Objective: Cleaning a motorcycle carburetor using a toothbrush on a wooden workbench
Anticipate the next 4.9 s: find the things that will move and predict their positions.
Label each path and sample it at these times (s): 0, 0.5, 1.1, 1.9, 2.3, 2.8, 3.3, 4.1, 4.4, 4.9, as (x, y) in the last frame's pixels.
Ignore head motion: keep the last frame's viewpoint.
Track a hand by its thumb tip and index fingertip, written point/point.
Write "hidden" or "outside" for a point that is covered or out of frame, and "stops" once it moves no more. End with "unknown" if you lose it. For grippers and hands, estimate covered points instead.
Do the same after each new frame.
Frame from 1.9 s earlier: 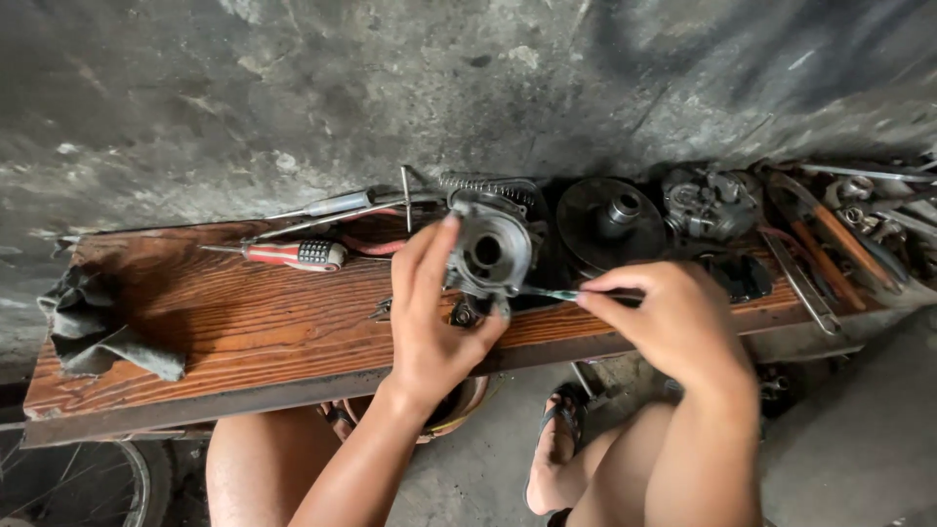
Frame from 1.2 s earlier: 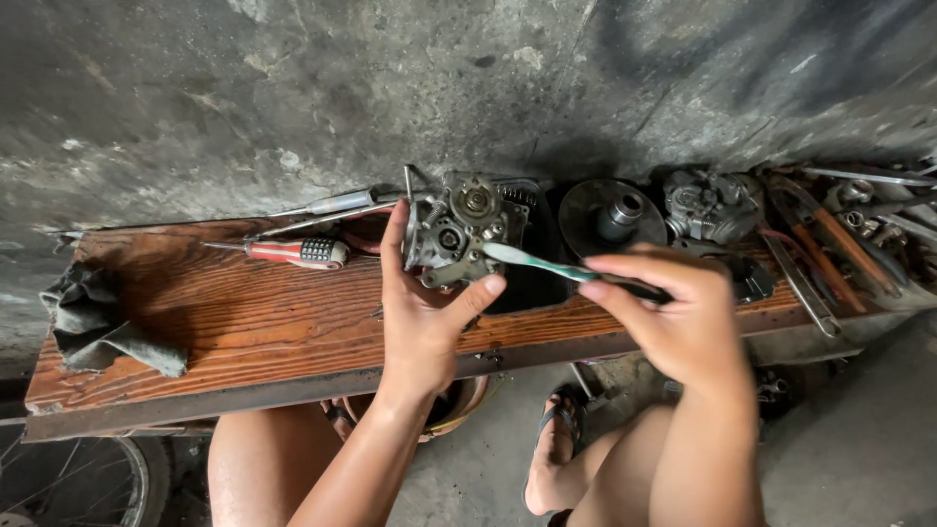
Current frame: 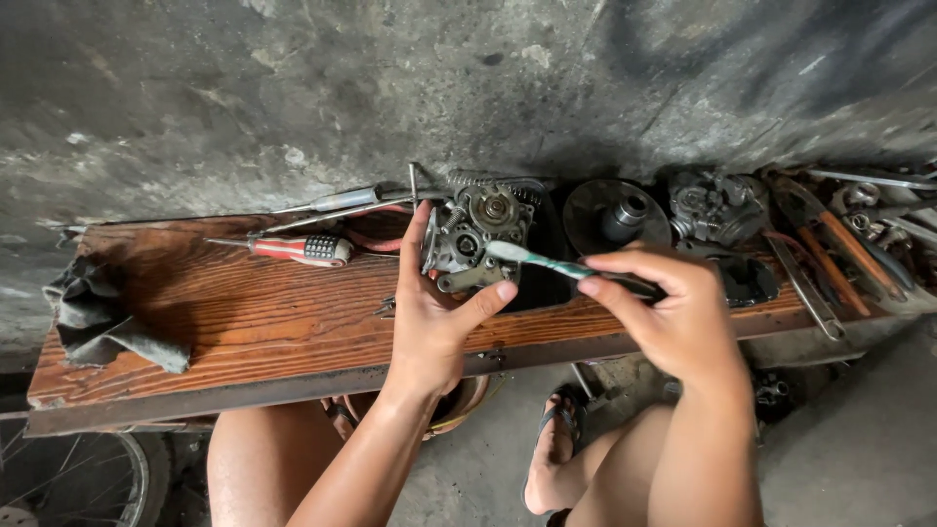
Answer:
green and white toothbrush: (574, 271) (572, 279) (560, 301) (600, 265) (598, 266) (583, 282) (573, 289) (610, 247) (589, 267) (588, 260)
left hand: (509, 286)/(431, 202) (516, 304)/(438, 205) (518, 309)/(437, 207) (500, 292)/(421, 207) (504, 294)/(424, 202) (506, 295)/(441, 201) (527, 304)/(450, 206) (487, 285)/(438, 202) (488, 282)/(434, 196) (480, 277)/(428, 198)
right hand: (587, 286)/(587, 265) (589, 292)/(586, 272) (576, 312)/(569, 291) (612, 280)/(615, 256) (608, 275)/(611, 259) (587, 289)/(593, 282) (570, 299)/(573, 281) (627, 250)/(624, 236) (605, 261)/(600, 247) (607, 258)/(602, 242)

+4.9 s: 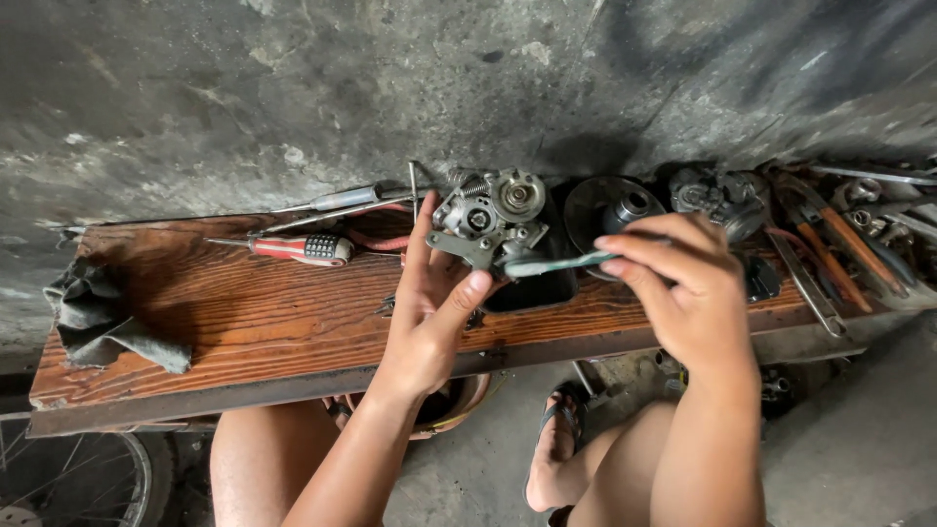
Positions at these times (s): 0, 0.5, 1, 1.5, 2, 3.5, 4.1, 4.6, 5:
gray metal carburetor body: (489, 224) (467, 221) (474, 222) (476, 224) (478, 223) (468, 223) stops
green and white toothbrush: (589, 259) (600, 271) (601, 257) (580, 262) (587, 263) (595, 276) (617, 275) (584, 265) (580, 261)
left hand: (480, 276)/(428, 197) (429, 255)/(435, 206) (437, 249)/(446, 228) (458, 258)/(433, 204) (467, 262)/(438, 207) (453, 256)/(439, 254) (437, 255)/(452, 236) (443, 248)/(471, 239) (426, 246)/(461, 241)
right hand: (608, 257)/(604, 241) (608, 278)/(610, 261) (615, 263)/(613, 250) (593, 271)/(596, 252) (592, 273)/(598, 251) (599, 285)/(599, 271) (639, 287)/(634, 265) (590, 271)/(591, 256) (591, 268)/(592, 254)

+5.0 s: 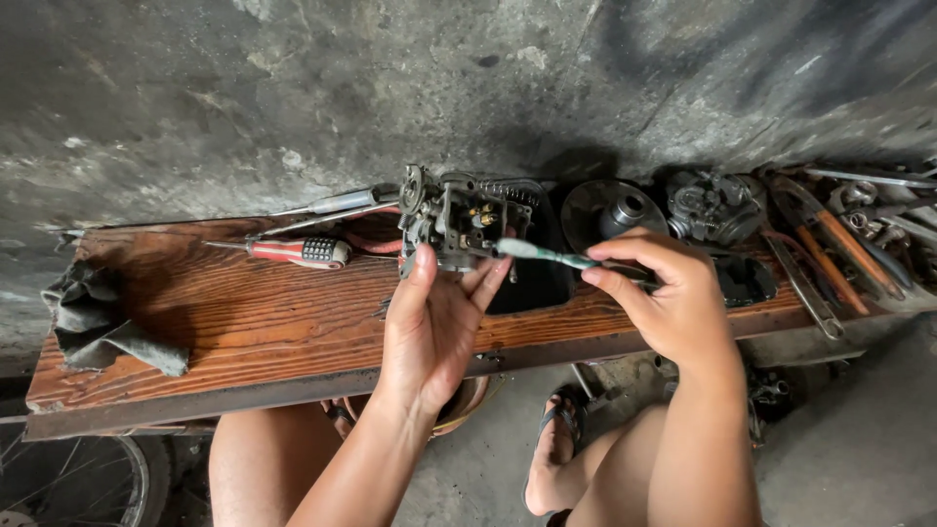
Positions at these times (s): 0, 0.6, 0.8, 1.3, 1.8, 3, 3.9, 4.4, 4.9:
gray metal carburetor body: (463, 220) (465, 222) (462, 219) (470, 222) (475, 223) (478, 239) (483, 243) (496, 247) (508, 253)
green and white toothbrush: (577, 262) (584, 248) (577, 260) (574, 269) (586, 251) (569, 283) (586, 243) (573, 253) (559, 263)
left hand: (423, 247)/(458, 243) (424, 247)/(470, 236) (425, 250)/(467, 234) (415, 253)/(464, 242) (409, 248)/(463, 234) (472, 272)/(448, 226) (486, 272)/(469, 237) (502, 284)/(484, 249) (515, 285)/(499, 256)
right hand: (587, 269)/(588, 255) (592, 257)/(594, 244) (588, 270)/(590, 253) (577, 276)/(576, 261) (597, 261)/(598, 246) (567, 294)/(568, 280) (597, 252)/(601, 239) (581, 260)/(583, 246) (569, 269)/(574, 257)

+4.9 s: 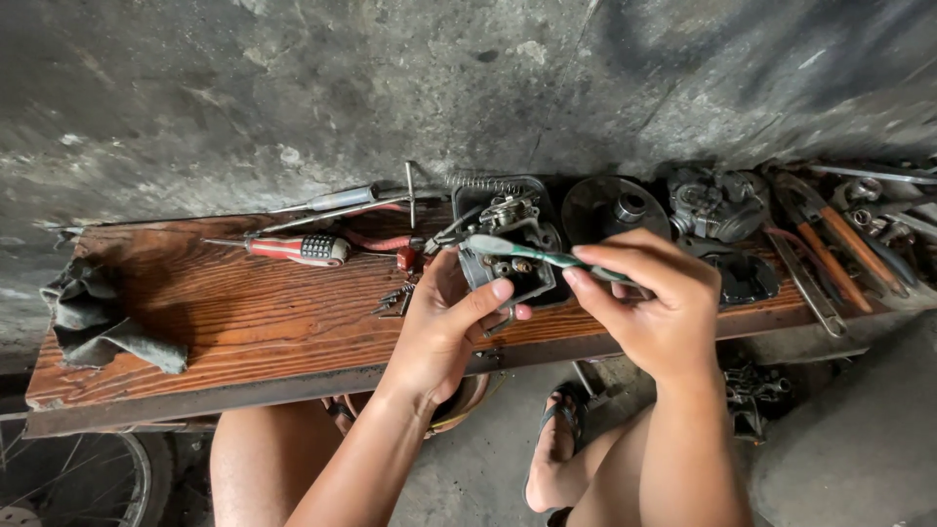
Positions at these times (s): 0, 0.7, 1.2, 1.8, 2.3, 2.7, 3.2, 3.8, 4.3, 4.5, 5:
gray metal carburetor body: (507, 250) (479, 240) (481, 242) (470, 236) (470, 235) (495, 255) (488, 252) (486, 250) (479, 224) (490, 214) (480, 213)
green and white toothbrush: (558, 261) (590, 276) (576, 281) (583, 254) (610, 245) (593, 227) (598, 245) (601, 236) (558, 284) (552, 282) (594, 269)
left hand: (513, 283)/(497, 254) (466, 265)/(467, 249) (467, 274)/(456, 226) (439, 258)/(469, 250) (449, 259)/(463, 248) (525, 327)/(459, 233) (508, 308)/(429, 231) (519, 313)/(439, 205) (415, 223)/(463, 204) (442, 210)/(461, 191) (446, 211)/(445, 201)
right hand: (568, 267)/(573, 254) (597, 280)/(602, 273) (583, 288)/(581, 275) (593, 267)/(594, 252) (611, 261)/(619, 242) (604, 243)/(610, 227) (612, 259)/(611, 250) (612, 247)/(615, 239) (575, 290)/(565, 282) (556, 287)/(552, 280) (601, 276)/(598, 261)

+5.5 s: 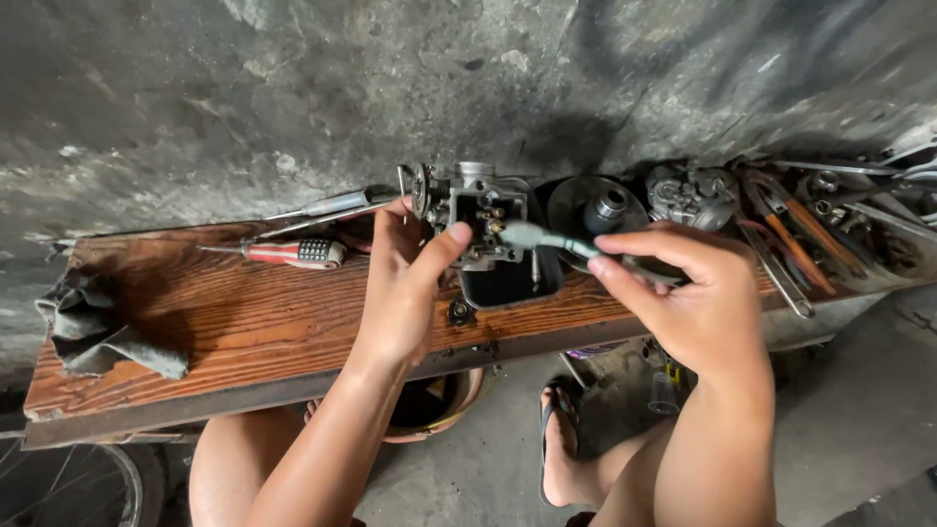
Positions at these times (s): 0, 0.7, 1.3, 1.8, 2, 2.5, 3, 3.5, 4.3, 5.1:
gray metal carburetor body: (479, 218) (478, 219) (474, 220) (474, 221) (470, 219) (466, 219) (468, 219) (474, 222) (477, 220) (500, 243)
green and white toothbrush: (587, 252) (574, 258) (561, 265) (574, 245) (570, 245) (558, 259) (565, 251) (604, 246) (584, 267) (603, 217)
left hand: (456, 230)/(426, 208) (499, 248)/(439, 203) (490, 251)/(427, 204) (489, 249)/(432, 207) (486, 247)/(427, 206) (482, 246)/(419, 202) (483, 246)/(422, 203) (444, 227)/(423, 206) (430, 231)/(442, 216) (486, 247)/(477, 212)
right hand: (596, 266)/(597, 246) (570, 263)/(575, 255) (563, 271)/(563, 266) (572, 245)/(580, 241) (570, 246)/(579, 244) (570, 266)/(564, 259) (565, 254)/(573, 246) (624, 259)/(618, 246) (590, 277)/(586, 270) (622, 226)/(622, 208)

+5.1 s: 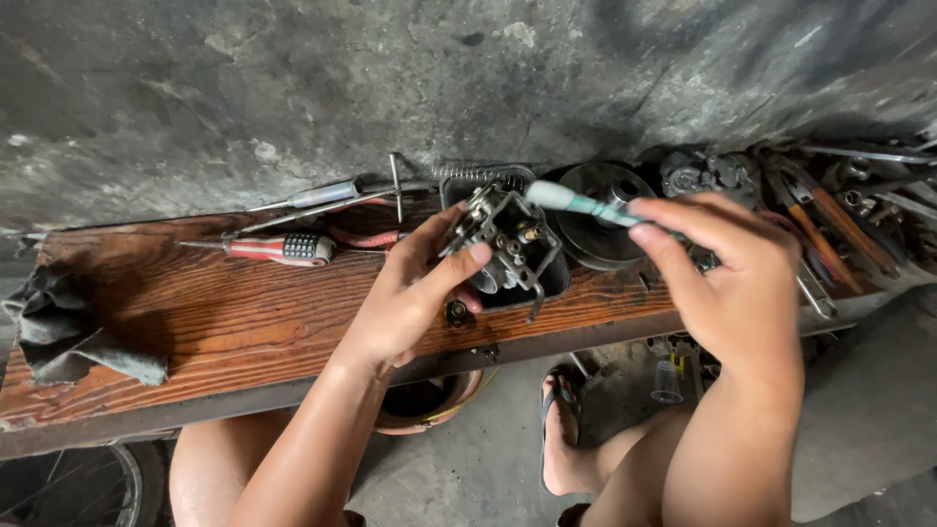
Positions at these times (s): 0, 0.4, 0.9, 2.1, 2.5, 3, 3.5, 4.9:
gray metal carburetor body: (501, 242) (490, 246) (478, 246) (477, 248) (476, 247) (469, 225) (471, 231) (490, 239)
green and white toothbrush: (616, 215) (590, 241) (597, 244) (600, 249) (596, 258) (630, 263) (592, 270) (597, 220)
left hand: (485, 248)/(476, 205) (496, 286)/(472, 208) (485, 272)/(464, 219) (494, 262)/(467, 228) (487, 263)/(462, 234) (431, 212)/(449, 204) (429, 212)/(438, 221) (443, 215)/(478, 217)
right hand: (637, 226)/(637, 206) (607, 253)/(597, 232) (619, 263)/(609, 234) (615, 256)/(615, 241) (605, 268)/(597, 247) (646, 269)/(639, 258) (604, 275)/(594, 267) (610, 231)/(609, 218)

